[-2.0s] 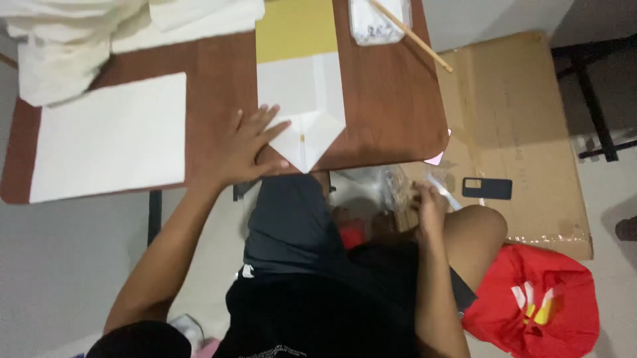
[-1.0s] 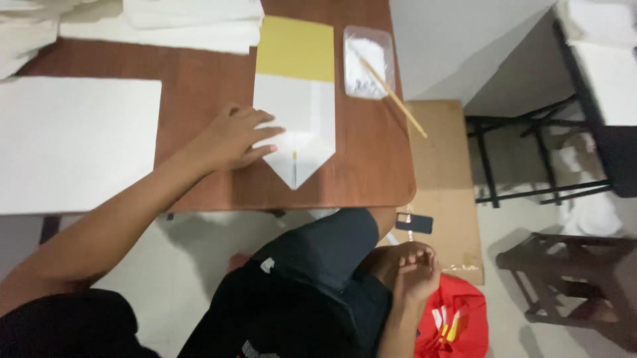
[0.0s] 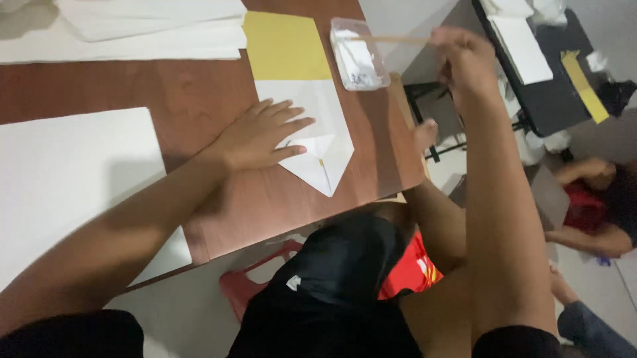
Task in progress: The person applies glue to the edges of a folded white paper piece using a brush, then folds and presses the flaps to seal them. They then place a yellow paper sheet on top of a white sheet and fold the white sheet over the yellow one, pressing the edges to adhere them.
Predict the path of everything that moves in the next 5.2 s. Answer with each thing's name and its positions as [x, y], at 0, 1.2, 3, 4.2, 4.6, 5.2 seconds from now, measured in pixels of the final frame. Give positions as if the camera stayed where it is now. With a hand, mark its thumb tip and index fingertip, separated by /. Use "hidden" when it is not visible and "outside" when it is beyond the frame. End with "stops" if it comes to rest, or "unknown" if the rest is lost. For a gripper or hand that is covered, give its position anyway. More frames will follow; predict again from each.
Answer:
wooden-handled glue brush: [403, 40] [457, 55] [414, 214] [407, 227] [406, 246] [411, 231]
left hand: [304, 150]/[312, 121] [285, 137]/[312, 133] [306, 151]/[315, 134] [312, 152]/[319, 137] stops
right hand: [437, 38]/[433, 40] [478, 38]/[458, 43] [435, 216]/[425, 213] [428, 254]/[442, 236] [424, 250]/[429, 248] [444, 268]/[447, 273]

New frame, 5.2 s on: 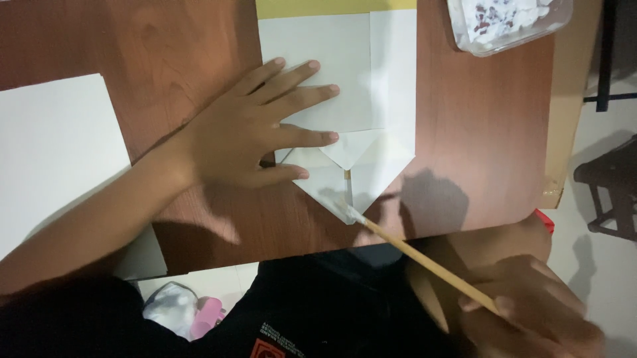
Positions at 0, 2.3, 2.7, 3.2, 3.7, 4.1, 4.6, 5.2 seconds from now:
wooden-handled glue brush: [454, 280] [481, 278] [478, 282] [476, 293] [484, 284] [620, 145] [553, 21] [532, 32]
left hand: [310, 172]/[332, 142] [306, 171]/[328, 143] [303, 172]/[324, 144] [305, 172]/[327, 143] [306, 170]/[330, 143] [303, 166]/[328, 143] [301, 167]/[327, 138] [299, 178]/[332, 163]
right hand: outside [489, 292]/[511, 316] [527, 298]/[520, 332] [496, 314]/[523, 323] [584, 350]/[528, 300] outside [630, 66]/[574, 39] [496, 142]/[497, 137]

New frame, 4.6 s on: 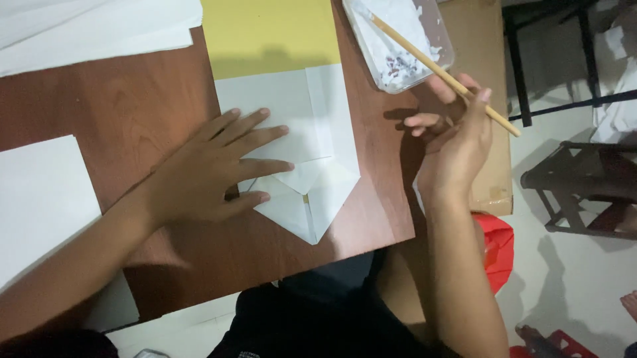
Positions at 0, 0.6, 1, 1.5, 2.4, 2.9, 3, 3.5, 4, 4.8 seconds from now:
left hand: [270, 195]/[290, 169] [269, 206]/[296, 189] [275, 210]/[300, 190] [276, 209]/[301, 190] [274, 209]/[298, 191] [279, 220]/[299, 190] [280, 222]/[298, 190] [272, 221]/[280, 212] [282, 219]/[271, 212] [292, 214]/[276, 206]
right hand: [490, 94]/[458, 79] [421, 156]/[423, 153] [323, 241]/[326, 240] [324, 230]/[316, 237] [326, 236]/[325, 244] [324, 217]/[319, 219] [321, 221]/[318, 220] [315, 227]/[307, 229] [323, 225]/[307, 225] [318, 205]/[326, 197]

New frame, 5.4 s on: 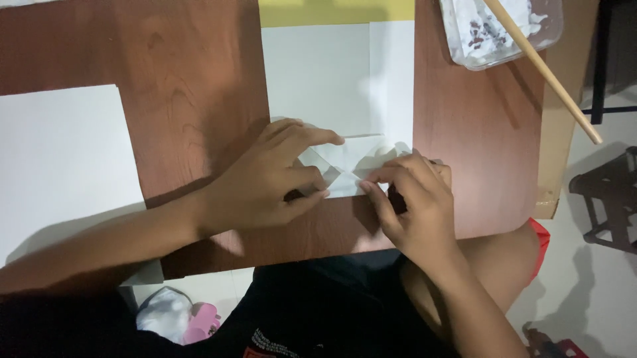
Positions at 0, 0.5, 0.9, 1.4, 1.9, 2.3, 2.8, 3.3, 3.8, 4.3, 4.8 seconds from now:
folded white paper bag: [340, 107] [343, 109] [341, 106] [340, 104] [339, 102] [339, 102] [339, 105] [340, 109] [348, 151] [352, 205] [362, 189]
yellow cardboard template: [337, 13] [337, 13] [337, 13] [337, 13] [337, 13] [337, 13] [337, 13] [337, 13] outside [321, 77] outside
left hand: [329, 188]/[320, 190] [329, 186]/[323, 182] [334, 182]/[341, 175] [329, 176]/[351, 166] [331, 183]/[345, 168] [331, 188]/[347, 145] [334, 186]/[342, 183] [333, 211]/[338, 192] [325, 263]/[339, 246] [317, 293]/[355, 284] [234, 99]/[249, 51]
right hand: [365, 181]/[372, 184] [364, 176]/[372, 177] [363, 173]/[375, 175] [356, 163]/[391, 123] [365, 174]/[384, 124] [380, 181]/[389, 134] [387, 183]/[391, 187] [381, 203]/[386, 193] [388, 242]/[392, 280] [370, 255]/[356, 288] [382, 270]/[359, 295]

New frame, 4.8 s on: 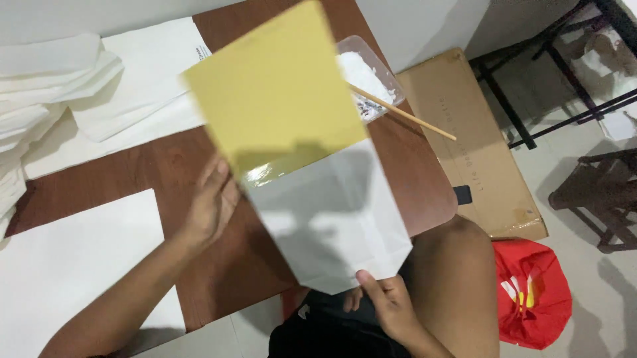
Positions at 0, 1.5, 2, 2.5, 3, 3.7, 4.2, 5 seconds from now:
folded white paper bag: [330, 217] [528, 175] [448, 144] [359, 202] [236, 162] [20, 66] hidden hidden
yellow cardboard template: [279, 104] [197, 150] [275, 178] [269, 185] stops
flat white paper sheet: [78, 271] [78, 271] [78, 271] [78, 271] [78, 271] [78, 271] [78, 271] [70, 292]
left hand: [228, 166]/[234, 144] [154, 115]/[131, 91] [285, 172]/[253, 129] [346, 275]/[338, 273] [252, 245]/[229, 245] outside [173, 316]/[123, 249] [84, 340]/outside
right hand: [361, 271]/[353, 304] [477, 245]/[462, 261] [411, 234]/[409, 247] [392, 256]/[378, 281] [420, 240]/[396, 237] [436, 225]/[420, 231] [426, 236]/[418, 240] [419, 253]/[410, 254]

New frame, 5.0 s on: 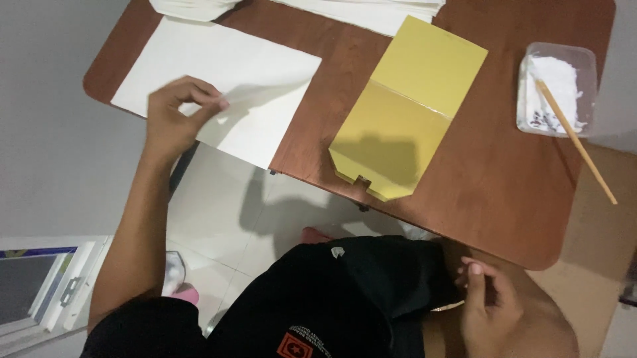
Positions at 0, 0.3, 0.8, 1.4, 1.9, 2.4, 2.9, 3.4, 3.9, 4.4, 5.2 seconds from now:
yellow cardboard template: [407, 109] [407, 109] [407, 109] [407, 109] [418, 130] [479, 92] [466, 111] [456, 125] [433, 116] [435, 101] [436, 105]
flat white paper sheet: [219, 85] [218, 87] [225, 82] [232, 77] [308, 78] [324, 153] [373, 155] [364, 145] [357, 151] stops
left hand: [227, 103]/[218, 113] [238, 120]/[222, 117] [245, 130]/[241, 103] [211, 66]/[214, 49] [301, 128]/[312, 127] [357, 226]/[376, 205] [398, 195]/[414, 173] [361, 164]/[370, 119] [378, 110]/[383, 95] [374, 108]/[379, 91] [370, 104]/[377, 92]
right hand: [479, 266]/[468, 261] [463, 265]/[452, 261] [465, 262]/[454, 256] [394, 229]/[403, 205] [423, 221]/[416, 204] [555, 177]/[554, 156] [519, 202]/[522, 185] [476, 206]/[472, 192] [424, 213]/[437, 193] [414, 199]/[437, 179] [413, 204]/[439, 187]

